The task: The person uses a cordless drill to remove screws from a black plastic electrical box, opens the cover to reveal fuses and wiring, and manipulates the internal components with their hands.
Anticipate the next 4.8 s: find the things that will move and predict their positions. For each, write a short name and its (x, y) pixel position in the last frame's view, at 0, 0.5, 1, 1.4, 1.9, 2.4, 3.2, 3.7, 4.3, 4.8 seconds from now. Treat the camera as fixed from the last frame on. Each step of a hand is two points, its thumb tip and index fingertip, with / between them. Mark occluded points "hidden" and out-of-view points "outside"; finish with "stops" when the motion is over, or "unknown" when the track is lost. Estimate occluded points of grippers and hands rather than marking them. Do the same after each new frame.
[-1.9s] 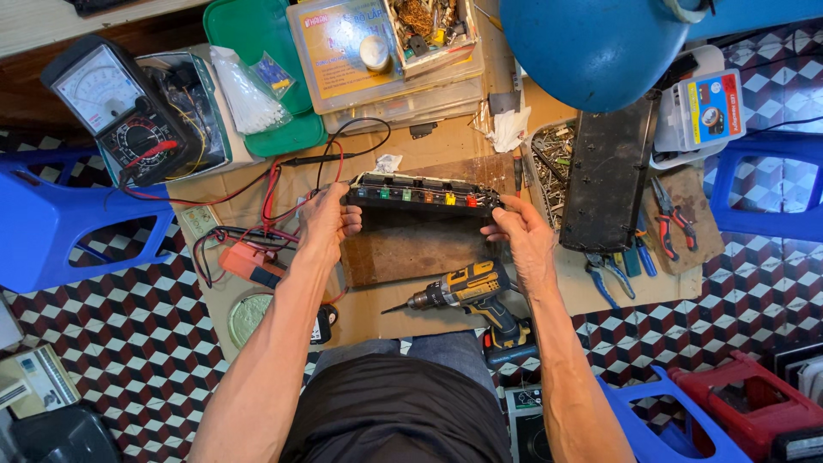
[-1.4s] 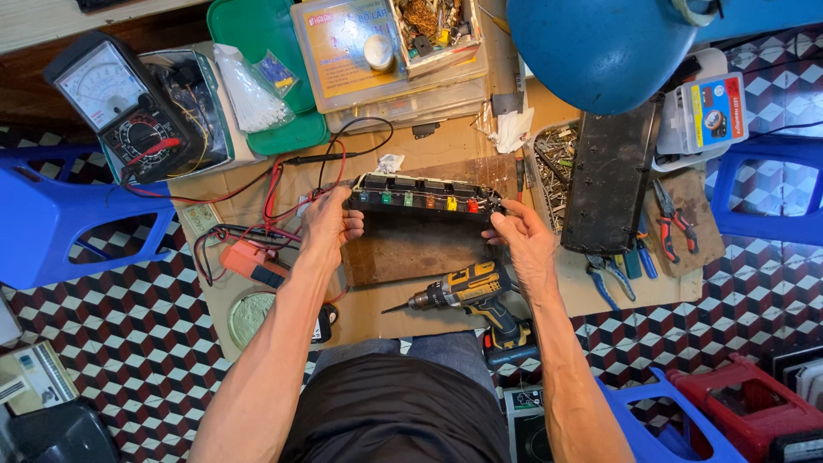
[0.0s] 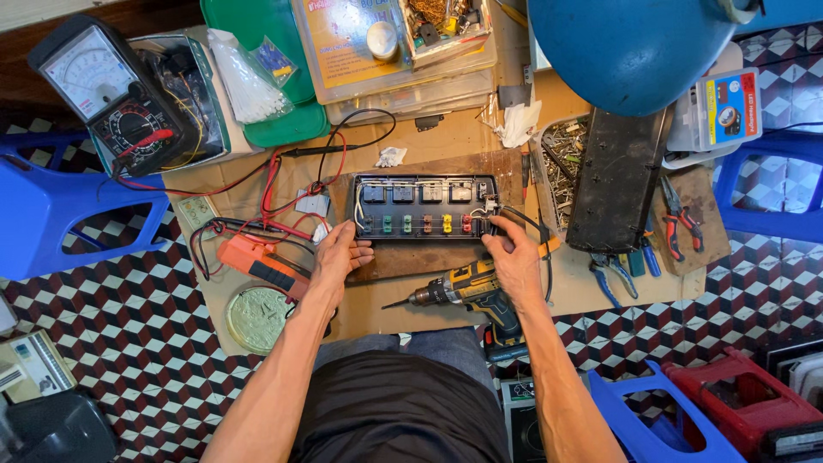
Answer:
left hand: (349, 226)/(357, 223) (352, 224)/(357, 233) (463, 218)/(461, 211) (473, 216)/(469, 208) (477, 215)/(479, 207) (479, 211)/(477, 207) (479, 210)/(476, 208) (481, 211)/(477, 210) (395, 239)/(393, 219) (361, 273)/(363, 267)
right hand: (485, 239)/(490, 222) (483, 237)/(490, 221) (482, 231)/(492, 219) (482, 228)/(494, 220) (482, 225)/(492, 207) (481, 227)/(492, 211) (481, 226)/(491, 216) (481, 226)/(493, 218) (484, 228)/(493, 214) (502, 304)/(513, 292)

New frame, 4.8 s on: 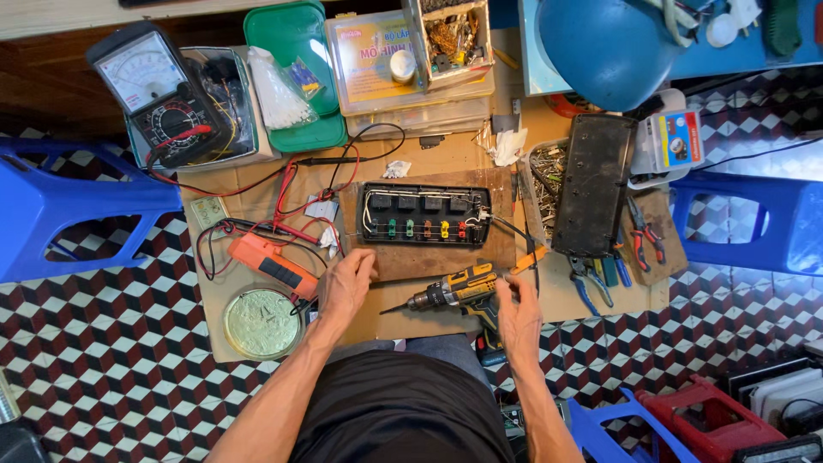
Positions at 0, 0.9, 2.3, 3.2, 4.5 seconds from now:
yellow and black cordless drill: (473, 293) (659, 345) (703, 240) (665, 258) (651, 261)
left hand: (369, 259)/(370, 256) (381, 274)/(373, 260) (420, 310)/(403, 296) (392, 337)/(381, 328) (349, 213)/(342, 212)
right hand: (498, 288)/(507, 279) (617, 346)/(623, 342) (670, 237)/(675, 240) (636, 264)/(647, 259) (547, 327)/(577, 312)

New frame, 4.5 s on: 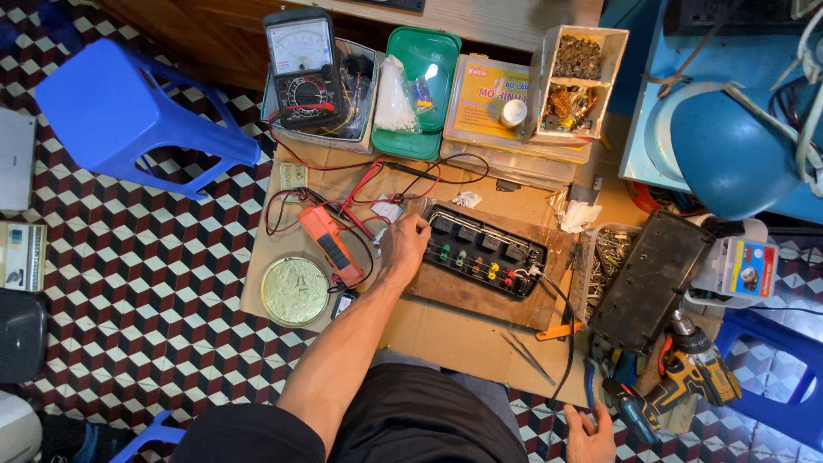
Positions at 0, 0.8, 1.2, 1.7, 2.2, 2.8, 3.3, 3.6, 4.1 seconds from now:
left hand: (429, 226)/(423, 223) (426, 248)/(415, 240) (435, 248)/(418, 242) (439, 248)/(419, 241) (445, 258)/(419, 237) (447, 257)/(420, 236) (450, 228)/(420, 219) (445, 224)/(421, 218) (454, 220)/(421, 216)
right hand: (567, 399)/(598, 396) (548, 369)/(569, 359) (539, 373)/(560, 365) (532, 377)/(549, 367) (531, 373)/(547, 365) (532, 370)/(548, 362) (531, 377)/(547, 369) stops

